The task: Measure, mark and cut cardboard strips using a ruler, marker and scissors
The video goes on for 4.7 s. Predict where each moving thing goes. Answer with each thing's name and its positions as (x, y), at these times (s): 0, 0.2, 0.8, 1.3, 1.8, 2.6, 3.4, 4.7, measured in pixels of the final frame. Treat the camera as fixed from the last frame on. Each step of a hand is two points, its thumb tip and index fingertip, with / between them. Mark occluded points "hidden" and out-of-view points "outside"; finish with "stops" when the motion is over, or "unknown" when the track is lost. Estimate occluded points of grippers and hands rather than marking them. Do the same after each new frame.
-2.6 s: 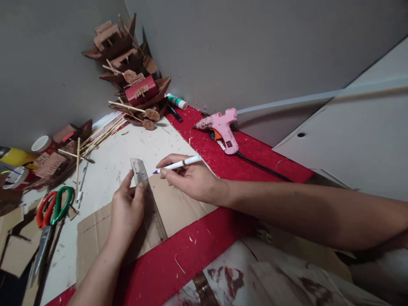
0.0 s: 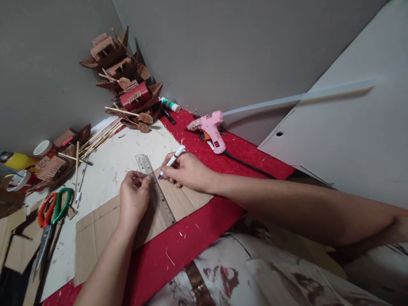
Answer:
clear plastic ruler: (156, 190) (156, 190) (156, 191) (156, 190) (156, 191) (88, 277) (147, 278) (145, 217)
white marker with purple tip: (172, 161) (171, 162) (169, 165) (168, 166) (169, 167) (169, 179) (187, 184) (199, 192)
brown cardboard sheet: (146, 214) (146, 214) (146, 214) (146, 214) (146, 214) (140, 216) (149, 205) (150, 191)
left hand: (151, 176)/(145, 178) (150, 176)/(144, 179) (151, 176)/(145, 179) (151, 176)/(145, 178) (151, 177)/(145, 178) (78, 260)/(76, 259) (124, 265)/(128, 258) (122, 218)/(117, 215)
right hand: (163, 171)/(163, 172) (163, 171)/(163, 172) (162, 173)/(163, 176) (161, 173)/(163, 177) (163, 174)/(163, 178) (178, 214)/(156, 171) (186, 210)/(179, 169) (176, 208)/(175, 193)

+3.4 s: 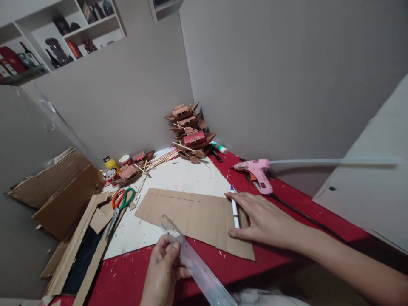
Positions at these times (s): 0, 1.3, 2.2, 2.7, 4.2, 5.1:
clear plastic ruler: (194, 262) (201, 214) (200, 210) (203, 207) (206, 205) (205, 204)
white marker with purple tip: (235, 208) (249, 209) (232, 206) (226, 203) (234, 202) (229, 174)
brown cardboard sheet: (194, 218) (194, 208) stops
left hand: (182, 240)/(179, 244) (185, 208)/(179, 208) (204, 222)/(201, 198) (209, 218)/(205, 189) (208, 218)/(199, 186) (209, 215)/(197, 186)
right hand: (232, 230)/(228, 195) (228, 212)/(227, 205) (221, 202)/(219, 195) (227, 201)/(216, 191) (232, 199)/(221, 187) (216, 175)/(217, 177)

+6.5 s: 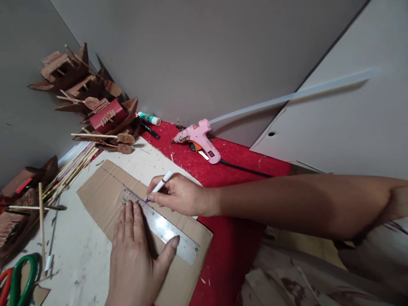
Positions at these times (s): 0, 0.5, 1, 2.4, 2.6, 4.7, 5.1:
clear plastic ruler: (157, 224) (158, 223) (158, 223) (157, 228) (157, 229) hidden (157, 240)
left hand: (170, 236)/(138, 203) (170, 236)/(138, 203) (171, 237)/(138, 204) (172, 244)/(138, 214) (172, 245)/(139, 214) unknown
right hand: (150, 197)/(150, 201) (153, 198)/(153, 202) (158, 206)/(160, 208) (157, 196)/(156, 198) (159, 201)/(161, 204) (152, 187)/(152, 189) (153, 193)/(148, 192)

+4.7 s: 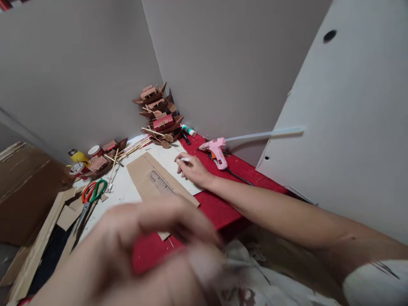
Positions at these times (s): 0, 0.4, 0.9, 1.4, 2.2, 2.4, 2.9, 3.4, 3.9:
clear plastic ruler: (163, 185) (169, 192) (165, 191) (158, 191) (136, 170) (140, 176) (149, 175) (151, 174) (152, 173)
left hand: (151, 211)/(153, 200) (156, 187)/(158, 172) (157, 198)/(156, 192) (151, 203)/(149, 201) (135, 173)/(133, 169) (138, 175)/(135, 172) (150, 181)/(147, 173) (155, 179)/(148, 170) (152, 178)/(150, 169)

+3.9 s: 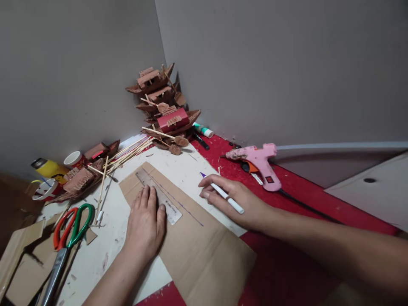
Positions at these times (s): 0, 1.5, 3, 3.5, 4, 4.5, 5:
clear plastic ruler: (158, 195) (159, 196) (160, 201) stops
white marker with purple tip: (222, 193) (195, 183) (154, 158) stops
left hand: (161, 204)/(154, 188) (163, 208)/(153, 190) (161, 212)/(155, 194) (162, 213)/(155, 194) (162, 213)/(159, 192) stops
right hand: (204, 192)/(201, 191) (179, 186)/(174, 179) (146, 160)/(145, 159) stops

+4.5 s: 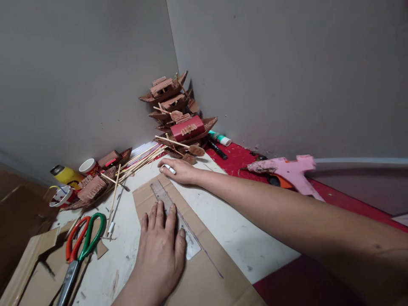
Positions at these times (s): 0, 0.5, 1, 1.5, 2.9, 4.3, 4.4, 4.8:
clear plastic ruler: (175, 216) (175, 217) (175, 218) (174, 219) hidden (164, 222) (165, 222) (161, 223)
white marker with purple tip: (169, 168) (169, 168) (170, 162) (158, 165) (159, 166) (162, 162) stops
left hand: (178, 230)/(174, 205) (180, 230)/(174, 206) (181, 230)/(174, 204) (185, 232)/(166, 199) unknown
right hand: (160, 170)/(158, 169) (160, 169)/(158, 170) (157, 166)/(158, 172) (153, 175)/(154, 174) (154, 177)/(155, 179) (154, 170)/(155, 170) stops

